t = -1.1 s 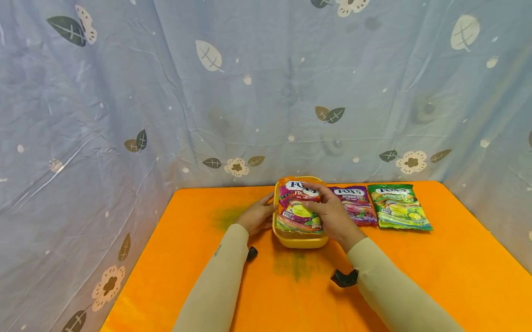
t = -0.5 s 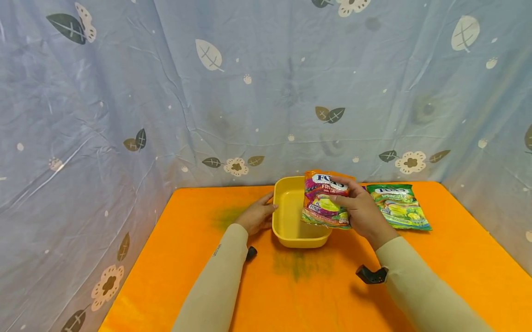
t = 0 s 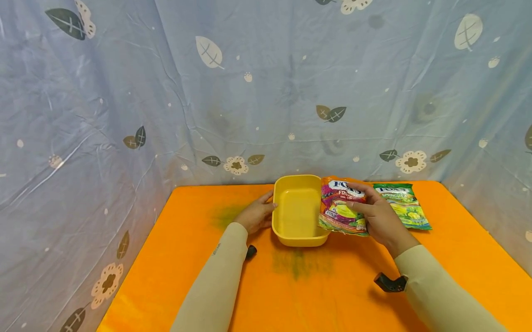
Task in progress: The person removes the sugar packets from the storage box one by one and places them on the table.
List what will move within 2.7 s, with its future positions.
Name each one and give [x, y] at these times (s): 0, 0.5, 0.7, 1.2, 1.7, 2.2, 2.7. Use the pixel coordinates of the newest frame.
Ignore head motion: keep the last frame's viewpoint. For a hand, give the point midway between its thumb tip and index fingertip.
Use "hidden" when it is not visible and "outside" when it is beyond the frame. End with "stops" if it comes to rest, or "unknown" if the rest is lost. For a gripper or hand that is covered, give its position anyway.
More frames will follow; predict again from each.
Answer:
orange and red Fox's Fruits candy packet: [344, 207] [356, 215] [360, 220] [360, 239] [360, 246] stops
right hand: [351, 192] [364, 201] [366, 205] [363, 223] [363, 230] [366, 231] [377, 220]

